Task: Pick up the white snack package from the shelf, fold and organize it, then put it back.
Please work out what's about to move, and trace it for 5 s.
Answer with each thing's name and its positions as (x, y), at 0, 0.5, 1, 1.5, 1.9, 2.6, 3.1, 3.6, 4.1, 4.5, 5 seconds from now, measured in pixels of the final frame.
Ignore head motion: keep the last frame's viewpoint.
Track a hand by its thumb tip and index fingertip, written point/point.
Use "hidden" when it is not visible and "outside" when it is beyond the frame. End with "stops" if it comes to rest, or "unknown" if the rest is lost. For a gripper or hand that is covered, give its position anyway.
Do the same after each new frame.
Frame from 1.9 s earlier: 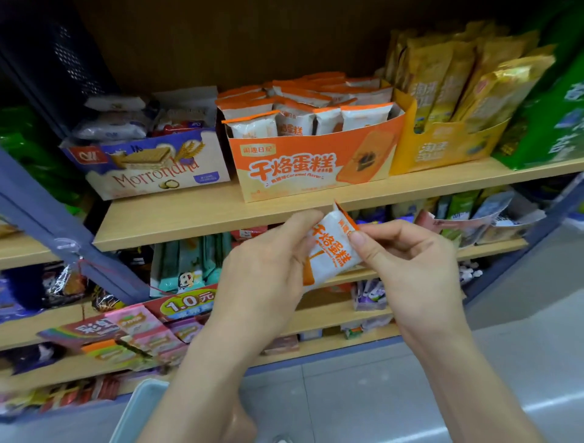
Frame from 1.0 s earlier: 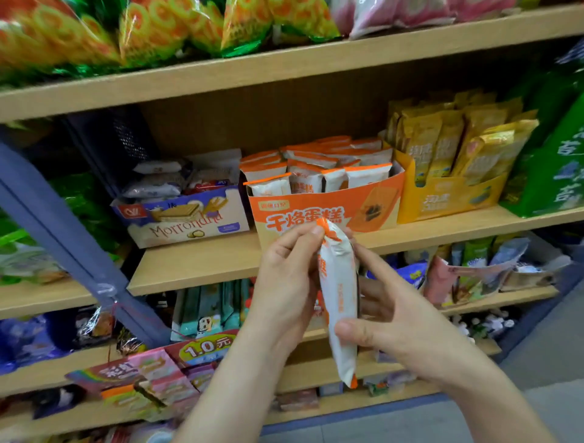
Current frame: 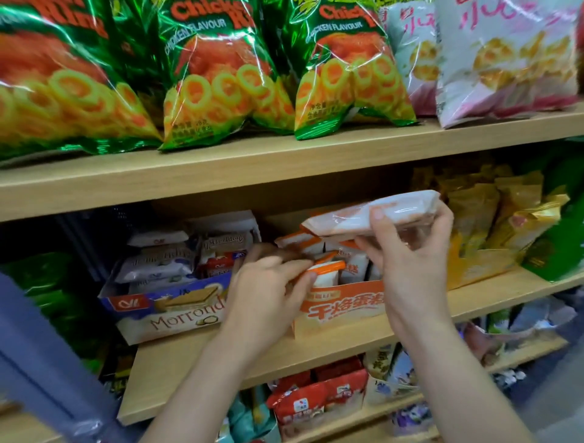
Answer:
white and orange snack package: (372, 217) (352, 221) (317, 237) hidden hidden hidden hidden hidden hidden hidden hidden
white and orange snack package: hidden hidden hidden (296, 236) (225, 230) (340, 325) outside outside outside hidden hidden
left hand: (315, 270)/(312, 255) (282, 256)/(302, 253) (262, 244)/(289, 240) (281, 224)/(287, 222) (176, 252)/(176, 246) (274, 343)/(276, 344) outside outside outside outside outside
right hand: (377, 211)/(410, 190) (354, 214)/(381, 201) (302, 244)/(323, 273) (274, 275)/(312, 289) (267, 280)/(306, 275) (400, 317)/(397, 289) outside/(580, 439) outside unknown

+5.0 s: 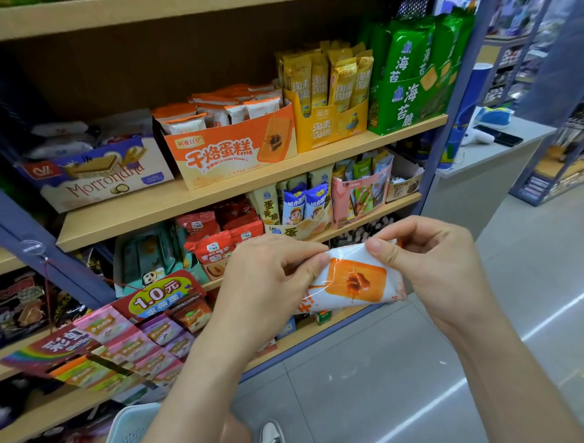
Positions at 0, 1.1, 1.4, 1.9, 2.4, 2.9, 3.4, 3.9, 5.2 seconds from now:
white and orange snack package: (347, 279) (342, 256) (339, 255) (332, 242) (340, 244) (335, 252) (318, 242) (312, 252) (172, 234)
left hand: (328, 250)/(337, 244) (333, 231)/(342, 218) (340, 221)/(350, 218) (291, 212)/(296, 190) (300, 222)/(303, 219) (292, 227)/(311, 196) (282, 220)/(295, 219) (290, 240)/(293, 234) (156, 223)/(167, 218)
right hand: (367, 243)/(371, 241) (350, 237)/(360, 241) (336, 241)/(346, 239) (336, 245)/(327, 215) (340, 241)/(330, 220) (333, 249)/(319, 230) (340, 236)/(339, 211) (335, 239)/(328, 227) (190, 206)/(195, 200)

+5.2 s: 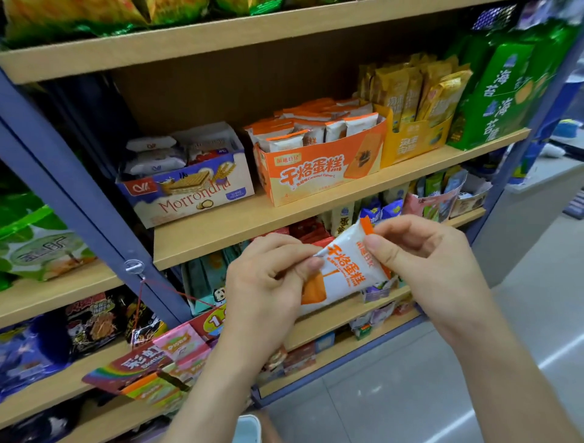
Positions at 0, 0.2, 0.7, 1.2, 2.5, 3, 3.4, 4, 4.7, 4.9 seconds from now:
white and orange snack package: (339, 269) (330, 269) (296, 274) (272, 266) (344, 81) (309, 94) (299, 92) (300, 84) (268, 134) hidden
white and orange snack package: hidden hidden hidden hidden (275, 120) (264, 118) (255, 117) (241, 114) (261, 182) (265, 186)
left hand: (317, 255)/(324, 249) (311, 256)/(319, 241) (296, 245)/(303, 236) (279, 225)/(293, 212) (303, 146)/(292, 137) (260, 124)/(264, 116) (263, 140)/(269, 142) (203, 123)/(210, 123) (251, 142)/(257, 146) (260, 146)/(268, 147)
right hand: (370, 240)/(366, 233) (351, 236)/(354, 240) (312, 240)/(307, 237) (283, 219)/(280, 197) (367, 71)/(367, 68) (336, 76)/(335, 71) (323, 71)/(322, 66) (326, 76)/(329, 68) (264, 116)/(263, 118) (252, 126)/(267, 135)

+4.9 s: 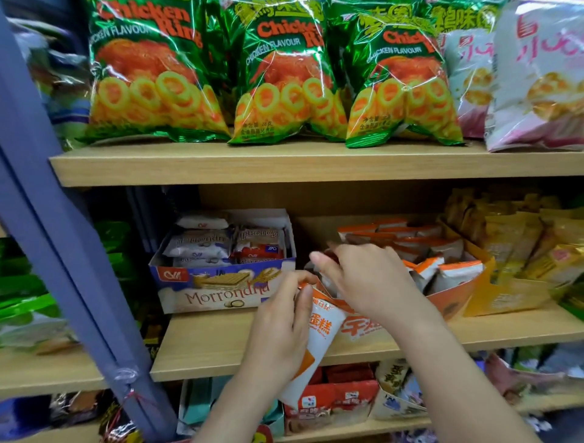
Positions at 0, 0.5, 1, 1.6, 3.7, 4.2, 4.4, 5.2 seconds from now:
white and orange snack package: (308, 345) (306, 352) (328, 373) outside hidden hidden hidden outside
left hand: (315, 284)/(325, 287) (303, 287)/(311, 287) (311, 316)/(305, 309) (397, 428)/(380, 386) unknown
right hand: (313, 250)/(326, 255) (308, 277)/(312, 253) (344, 347)/(326, 325) (426, 408)/(401, 363) unknown

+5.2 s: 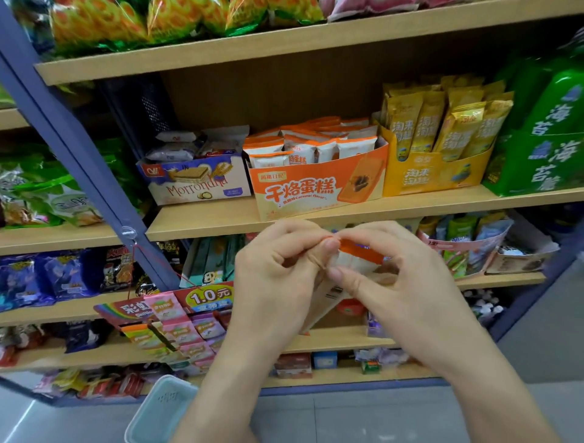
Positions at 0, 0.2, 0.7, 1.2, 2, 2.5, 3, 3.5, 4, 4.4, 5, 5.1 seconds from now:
white and orange snack package: (333, 283) (341, 286) (380, 270) (396, 262) (362, 267) (359, 275) (354, 290) (337, 290) (328, 281) (342, 277) (338, 247) (336, 240)
left hand: (335, 236)/(341, 233) (349, 239)/(345, 210) (373, 267)/(375, 235) (352, 287)/(349, 240) (323, 242)/(335, 237) (315, 248)/(323, 233) (341, 247)/(333, 237) (320, 242)/(324, 238) (293, 225)/(303, 233) (328, 257)/(339, 236) (292, 241)/(303, 229) (304, 242)/(316, 220)
right hand: (326, 268)/(324, 234) (348, 263)/(343, 246) (388, 234)/(382, 233) (445, 209)/(430, 210) (344, 285)/(329, 226) (352, 267)/(322, 246) (352, 273)/(325, 255) (330, 269)/(331, 197) (351, 265)/(329, 230) (373, 257)/(348, 246) (384, 220)/(374, 209) (373, 213)/(370, 201)

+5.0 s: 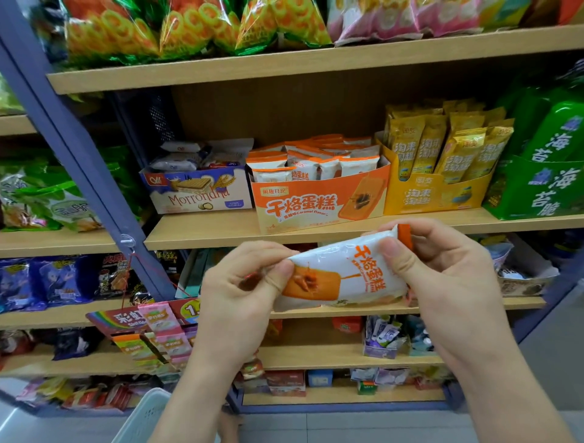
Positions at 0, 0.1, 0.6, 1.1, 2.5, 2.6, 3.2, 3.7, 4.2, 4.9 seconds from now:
white and orange snack package: (339, 272) (338, 265) (264, 198) (261, 157) (276, 139) (275, 145) (294, 165) stops
white and orange snack package: hidden hidden hidden hidden hidden hidden hidden (302, 146) (304, 129) (295, 192)
left hand: (293, 261)/(303, 249) (304, 262)/(317, 240) (258, 200)/(277, 198) (262, 168)/(238, 200) (269, 172)/(278, 158) (264, 173)/(274, 159) (291, 168)/(299, 138) (292, 174)/(299, 170) (292, 172)/(299, 166) (260, 205)/(267, 196)
right hand: (387, 244)/(376, 232) (375, 237)/(372, 224) unknown

